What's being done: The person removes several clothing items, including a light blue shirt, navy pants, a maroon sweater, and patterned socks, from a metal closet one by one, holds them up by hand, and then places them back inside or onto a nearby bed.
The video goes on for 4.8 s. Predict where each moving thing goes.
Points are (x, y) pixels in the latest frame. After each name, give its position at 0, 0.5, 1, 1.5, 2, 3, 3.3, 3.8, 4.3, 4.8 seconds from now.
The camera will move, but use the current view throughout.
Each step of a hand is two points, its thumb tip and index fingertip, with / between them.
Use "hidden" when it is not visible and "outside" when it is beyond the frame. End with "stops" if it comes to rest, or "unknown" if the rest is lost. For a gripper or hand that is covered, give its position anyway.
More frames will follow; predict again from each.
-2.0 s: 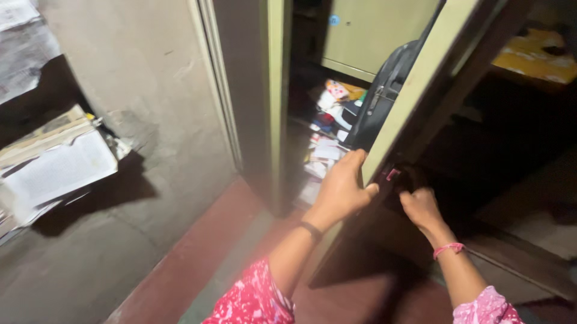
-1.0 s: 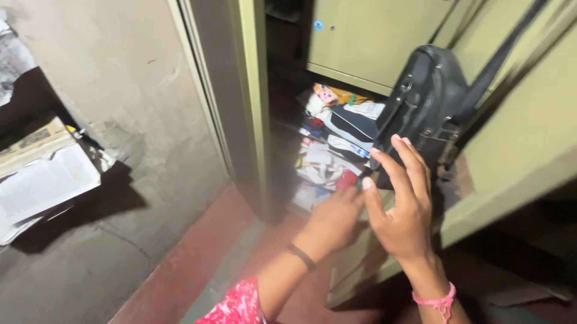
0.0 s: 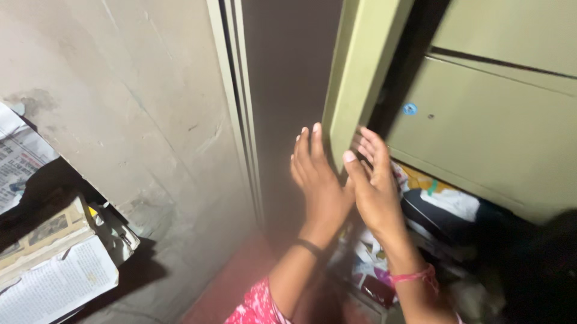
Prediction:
olive metal closet door with inner pocket: (316, 108) (333, 92) (270, 119) (204, 142) (191, 131) (172, 132) (193, 126) (169, 139) (152, 141) (152, 141)
left hand: (354, 167)/(315, 128) (342, 148)/(303, 125) (267, 171)/(234, 151) (180, 187)/(171, 169) (151, 173)/(147, 161) (131, 164)/(114, 150) (146, 170)/(116, 150) (122, 169)/(89, 159) (204, 218)/(154, 205) (269, 214)/(242, 182)
right hand: (352, 155)/(367, 130) (339, 135)/(353, 125) (264, 173)/(286, 151) (170, 195)/(205, 161) (132, 175)/(171, 144) (110, 174)/(133, 147) (157, 197)/(167, 154) (250, 200)/(264, 160) (266, 214)/(279, 176) (293, 213)/(308, 174)

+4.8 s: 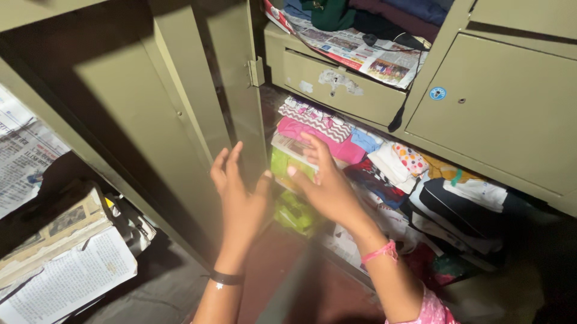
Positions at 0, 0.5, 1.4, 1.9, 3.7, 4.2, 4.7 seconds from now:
light blue shirt: outside outside outside outside (402, 6) (358, 39) (295, 85)
left hand: (267, 174)/(240, 143) (250, 173)/(255, 149) (357, 64)/(360, 46) (387, 14)/(390, 1) (375, 24)/outside outside (290, 25)/(277, 17)
right hand: (290, 172)/(305, 135) (305, 168)/(320, 133) (419, 39)/outside (431, 13)/outside outside outside (295, 12)/(292, 13)

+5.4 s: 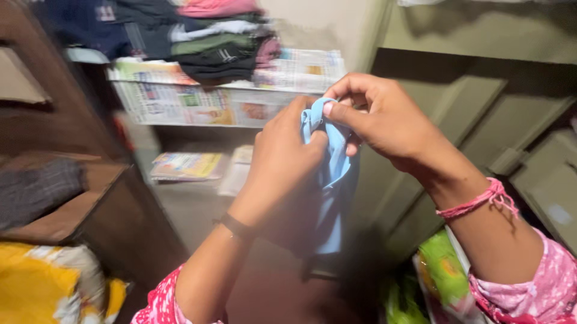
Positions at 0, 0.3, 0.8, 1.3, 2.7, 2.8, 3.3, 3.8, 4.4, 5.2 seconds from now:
light blue shirt: (332, 171) (139, 216) outside outside outside stops
left hand: (317, 133)/(315, 111) (127, 172)/(132, 135) outside outside outside outside outside (150, 176)/(158, 173) (468, 188)/(476, 186) outside
right hand: (326, 110)/(323, 106) (131, 131)/(134, 112) outside outside outside outside outside (146, 180)/(164, 181) (489, 200)/(484, 200) outside

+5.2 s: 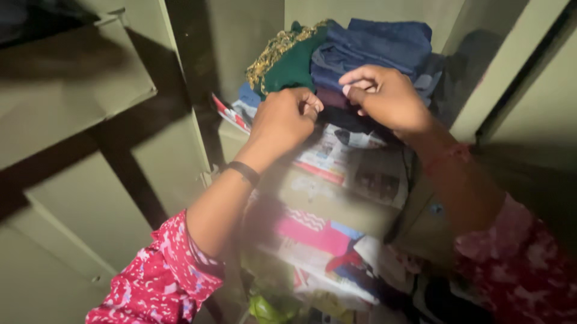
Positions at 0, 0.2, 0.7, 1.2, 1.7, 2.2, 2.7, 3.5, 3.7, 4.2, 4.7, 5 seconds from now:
navy blue pants: (379, 47) (391, 48) (404, 51) (356, 48) (325, 137) (310, 170) (208, 171) outside hidden hidden hidden hidden
left hand: (312, 110)/(317, 110) (322, 104)/(326, 105) (315, 105)/(319, 105) (317, 87)/(306, 91) (295, 107)/(320, 91) (261, 63)/(255, 1) (169, 113)/(147, 61) outside unknown
right hand: (349, 93)/(344, 83) (368, 70)/(372, 50) (400, 71)/(406, 60) (391, 11)/(377, 17) (323, 119)/(312, 124) (330, 137)/(327, 59) (242, 208)/(215, 107) outside unknown

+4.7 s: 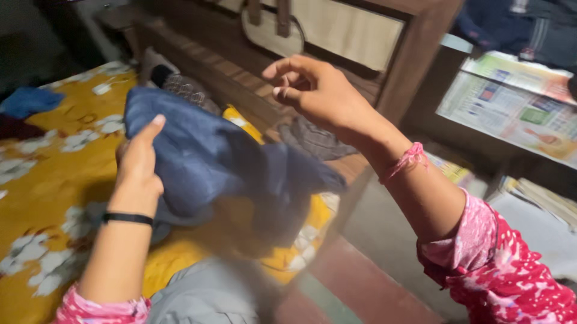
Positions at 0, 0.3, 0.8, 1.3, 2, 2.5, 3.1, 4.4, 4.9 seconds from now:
navy blue pants: (212, 167) (171, 146) (120, 127) (117, 108) (169, 182) stops
left hand: (166, 123)/(167, 119) (164, 68)/(156, 46) (8, 4)/outside outside (125, 99)/(136, 86) (254, 115)/(262, 105) (576, 203)/outside unknown
right hand: (276, 97)/(267, 78) (186, 133)/(176, 66) (15, 23)/outside outside (145, 109)/(150, 90) (262, 106)/(265, 100) outside unknown

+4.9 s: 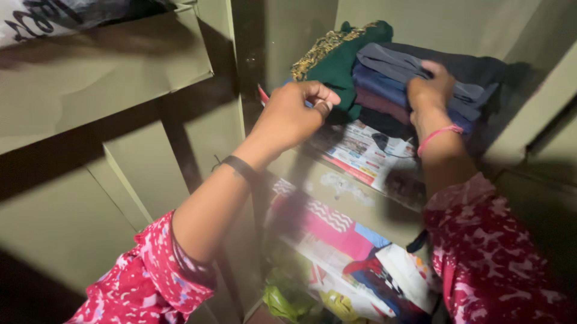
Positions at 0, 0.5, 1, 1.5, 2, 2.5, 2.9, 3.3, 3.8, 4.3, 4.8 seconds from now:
black and grey drawstring pants: (433, 72) (435, 64) (418, 63) (397, 78) (314, 126) (249, 157) (239, 216) outside hidden hidden hidden
left hand: (327, 106)/(333, 103) (303, 109)/(308, 105) (306, 129)/(314, 125) (276, 139)/(284, 135) (309, 160)/(281, 80) (226, 129)/(226, 112) (213, 145)/(182, 117) (95, 308)/(83, 250) unknown
right hand: (416, 82)/(423, 65) (420, 69)/(421, 63) (392, 71)/(396, 62) (373, 101)/(377, 91) (366, 60)/(370, 65) (272, 161)/(263, 98) (242, 126)/(225, 112) (100, 238)/(81, 229) outside unknown

